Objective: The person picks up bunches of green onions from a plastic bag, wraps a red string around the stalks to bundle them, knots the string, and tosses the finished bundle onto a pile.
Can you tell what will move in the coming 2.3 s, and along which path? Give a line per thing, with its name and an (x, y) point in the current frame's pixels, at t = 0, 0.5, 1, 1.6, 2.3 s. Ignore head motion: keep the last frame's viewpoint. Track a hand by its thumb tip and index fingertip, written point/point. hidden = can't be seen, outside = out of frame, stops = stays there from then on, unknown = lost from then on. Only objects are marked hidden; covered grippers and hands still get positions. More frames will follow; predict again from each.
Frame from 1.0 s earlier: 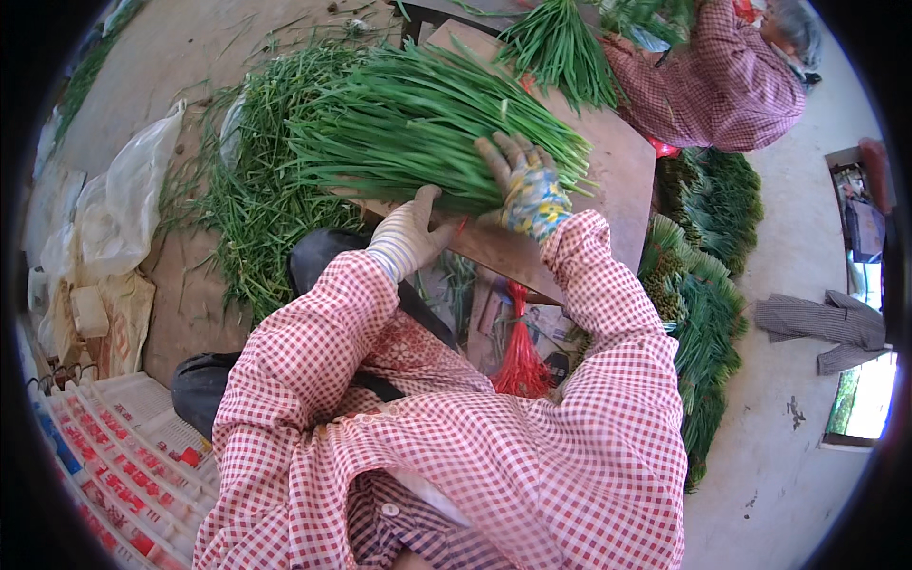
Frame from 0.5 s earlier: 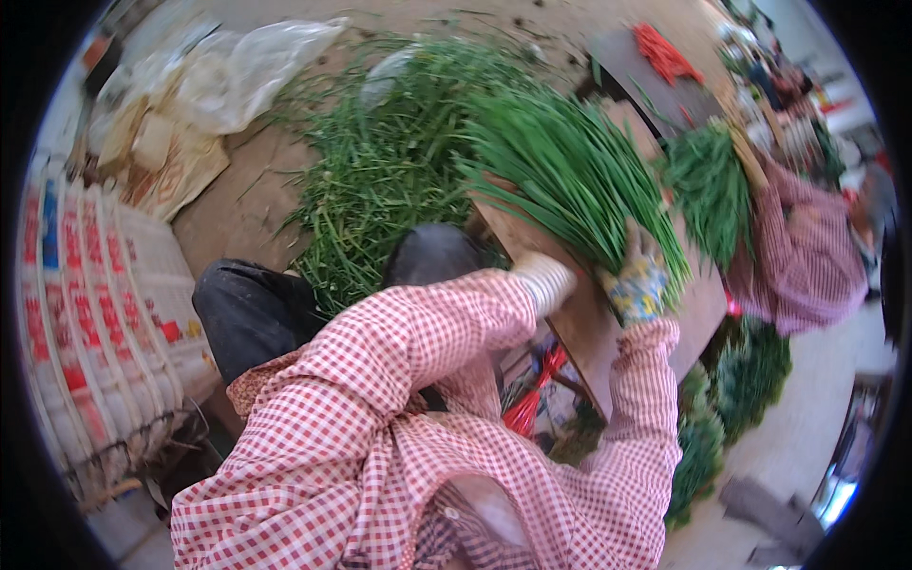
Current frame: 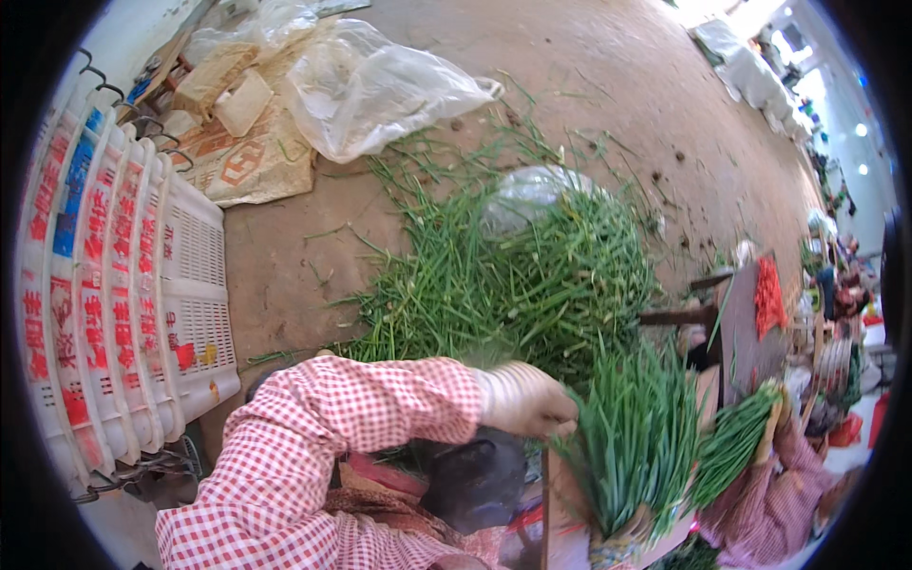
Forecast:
large bunch of green onions: (637, 435) (670, 405) (670, 405) (670, 405) hidden
large translucent plastic bag: (378, 88) (378, 88) (378, 88) (378, 65) (543, 51)
left hand: (557, 431)/(558, 421) (225, 354)/(224, 348) (306, 181)/(302, 195) (337, 49)/(332, 60) outside/(506, 1)
right hand: (598, 520)/(645, 505) (683, 470)/(703, 442) (597, 403)/(591, 399) (541, 143)/(542, 168) (624, 108)/(622, 112)

